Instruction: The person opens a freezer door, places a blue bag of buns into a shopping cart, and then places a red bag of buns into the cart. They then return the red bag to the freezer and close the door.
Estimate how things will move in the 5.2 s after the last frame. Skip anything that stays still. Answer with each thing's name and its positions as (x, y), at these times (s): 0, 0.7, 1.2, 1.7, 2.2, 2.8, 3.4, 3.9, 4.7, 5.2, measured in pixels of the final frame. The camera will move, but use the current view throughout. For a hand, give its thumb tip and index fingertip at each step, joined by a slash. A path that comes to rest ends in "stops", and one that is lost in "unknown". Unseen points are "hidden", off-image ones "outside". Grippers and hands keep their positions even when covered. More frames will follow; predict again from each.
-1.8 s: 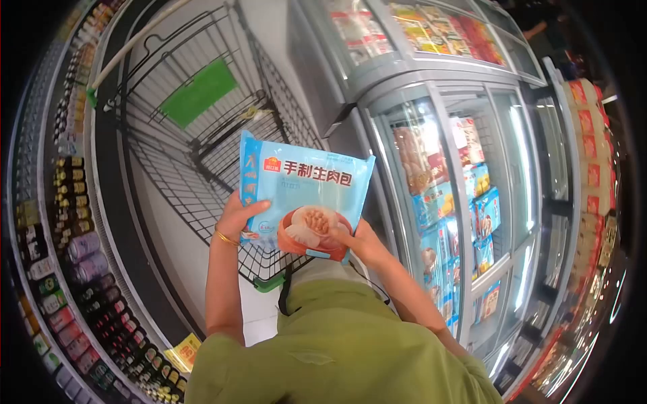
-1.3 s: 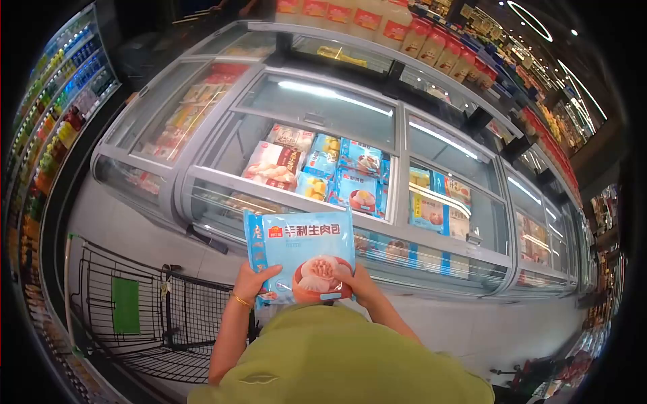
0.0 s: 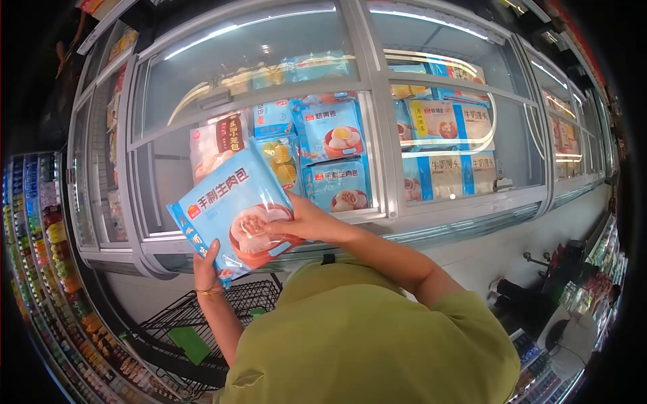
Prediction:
blue bag of pork buns: (239, 214) (243, 207) (270, 159) (339, 193) (331, 190) stops
sliding glass freezer lid: (248, 66) (248, 66) (248, 66) (248, 66) (248, 66) (248, 66) (248, 66) (248, 66) (248, 66) (229, 69)
left hand: (217, 242)/(215, 231) (202, 214)/(211, 219) (241, 164)/(244, 165) (302, 210)/(302, 204) (307, 176)/(313, 162) (310, 156)/(309, 137) (303, 125)/(301, 113) (309, 92)/(300, 77) (248, 128)/(246, 121) (199, 118)/(203, 98)
right hand: (269, 228)/(264, 199) (263, 212)/(262, 198) (300, 135)/(304, 146) (352, 192)/(358, 194) (329, 186)/(335, 156) (313, 154)/(320, 132) (315, 143)/(333, 126) (324, 93)/(340, 79) (264, 124)/(262, 119) (222, 107)/(215, 96)

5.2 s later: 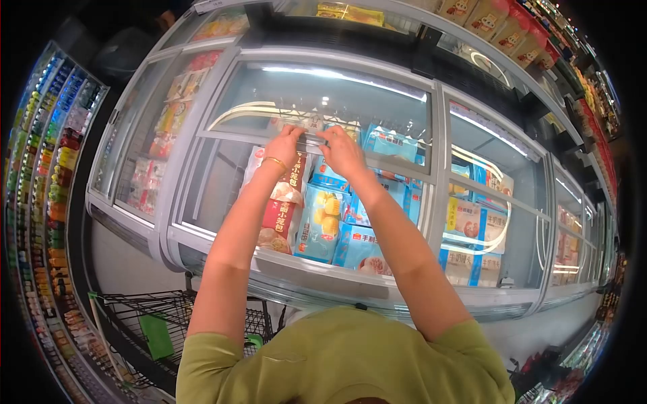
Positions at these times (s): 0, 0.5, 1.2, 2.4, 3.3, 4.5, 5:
sliding glass freezer lid: (326, 113) (311, 146) (302, 189) (293, 200) (288, 197) (304, 126) (299, 121)
wire shopping cart with green trim: (172, 333) (172, 333) (172, 333) (196, 355) (177, 342) (143, 322) (138, 313)
left hand: (294, 146)/(306, 130) (278, 203)/(291, 182) (283, 263)/(274, 246) (270, 386)/(256, 396) (253, 350)/(260, 348) (191, 356)/(196, 351) (196, 338)/(195, 345)
right hand: (324, 148)/(320, 135) (309, 191)/(306, 187) (296, 258)/(295, 254) (288, 276)/(291, 259) (291, 268)/(291, 261) (307, 178)/(313, 172) (279, 177)/(315, 162)

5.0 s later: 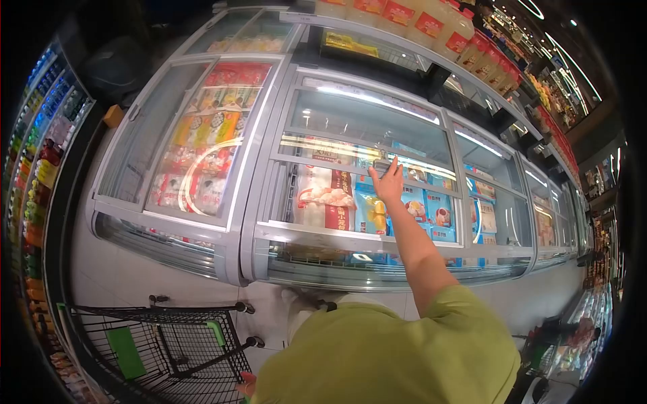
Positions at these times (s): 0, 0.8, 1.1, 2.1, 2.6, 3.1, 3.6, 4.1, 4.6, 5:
wire shopping cart with green trim: (162, 353) (177, 364) stops
white bun bag with brown stripe: (326, 185) (326, 185) (326, 185) (326, 185) (330, 184) (334, 183) (376, 181) (375, 198) (345, 239) (311, 259)
left hand: (242, 371)/(242, 379) (244, 329)/(244, 335) (254, 314)/(255, 320) (327, 203)/(321, 200) (309, 189)/(292, 185) (314, 187)/(311, 191) (341, 161)/(348, 175) (333, 200)/(337, 189) (300, 240)/(311, 229) (278, 269)/(282, 247)
right hand: (372, 170)/(399, 158) (376, 141)/(399, 131) (376, 141)/(400, 129) (366, 213)/(365, 211) (355, 186)/(355, 186) (351, 178)/(348, 182) (407, 177)/(393, 174) (431, 197)/(412, 190) (399, 224)/(379, 218) (368, 231)/(347, 224)

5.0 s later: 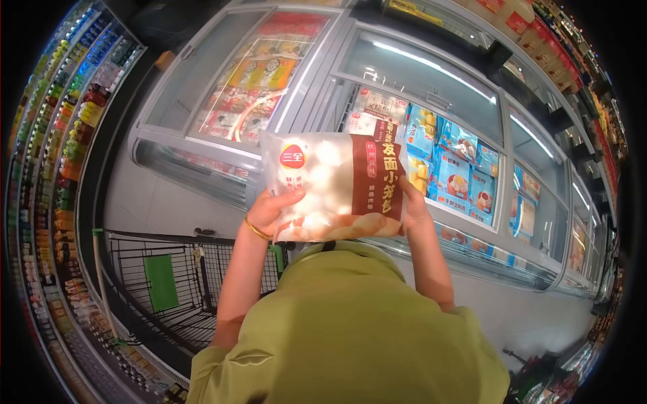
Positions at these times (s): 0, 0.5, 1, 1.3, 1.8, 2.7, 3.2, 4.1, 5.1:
white bun bag with brown stripe: (336, 187) (311, 205) (268, 231) (193, 272) (232, 290) (231, 278) hidden hidden hidden
white bun bag with red stripe: (366, 125) (366, 125) (366, 125) (366, 125) (366, 125) (366, 125) (366, 125) (375, 169) (378, 165)
left hand: (302, 193)/(311, 174) (279, 218)/(287, 196) (234, 266)/(238, 250) (196, 301)/(194, 287) (243, 299)/(248, 294) (237, 281)/(234, 283) (310, 148)/(313, 154) (339, 172)/(329, 173) (359, 158)/(355, 162)
right hand: (402, 176)/(382, 166) (350, 178)/(340, 175) (299, 214)/(284, 208) (219, 257)/(206, 255) (245, 271)/(246, 270) (249, 268)/(247, 268) (357, 193)/(351, 190) (387, 179)/(387, 180) (380, 170)/(383, 182)

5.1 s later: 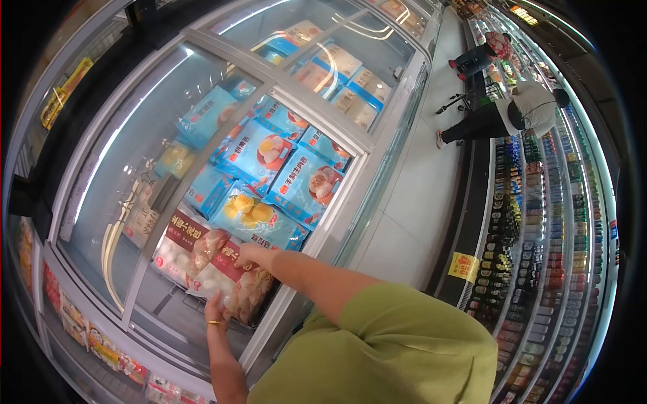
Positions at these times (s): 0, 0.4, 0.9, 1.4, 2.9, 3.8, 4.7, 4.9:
white bun bag with red stripe: (233, 280) (234, 279) (222, 296) (253, 333) (292, 340) (316, 328) (322, 314) (315, 327)
left hand: (218, 291)/(220, 290) (215, 294)/(223, 287) (187, 335)/(201, 320) (231, 388)/(239, 359) (299, 391)/(274, 367) (309, 370)/(293, 351) (297, 371)/(290, 343) (303, 372)/(294, 346)
right hand: (234, 269)/(246, 260) (225, 260)/(236, 251) (232, 284)/(228, 286) (303, 339)/(272, 318) (347, 298)/(311, 279) (366, 306)/(331, 286) (396, 315)/(357, 302) (387, 327)/(349, 317)

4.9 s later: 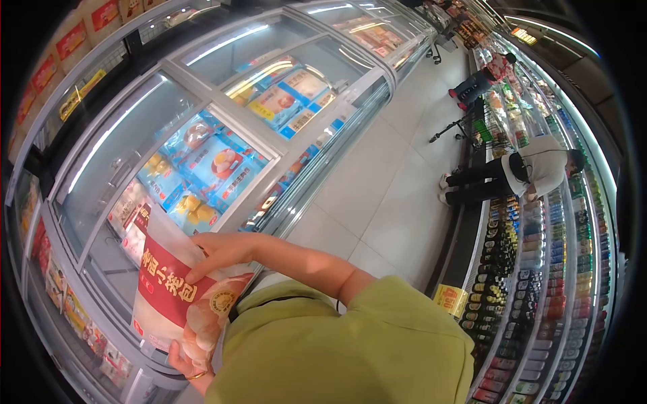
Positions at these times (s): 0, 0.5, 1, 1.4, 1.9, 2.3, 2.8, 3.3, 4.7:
white bun bag with red stripe: (182, 291) (176, 351) outside outside (274, 394) (273, 385) (262, 391) (262, 391) hidden
left hand: (174, 336)/(183, 318) (188, 388)/(194, 365) outside outside (282, 398)/(279, 394) (291, 379)/(303, 393) (270, 399)/outside (155, 403)/outside (186, 295)/(187, 293)
right hand: (195, 284)/(175, 266) (184, 357)/(162, 338) outside outside (256, 395)/(246, 390) (257, 379)/(257, 379) outside (170, 302)/(166, 298) (195, 263)/(205, 255)

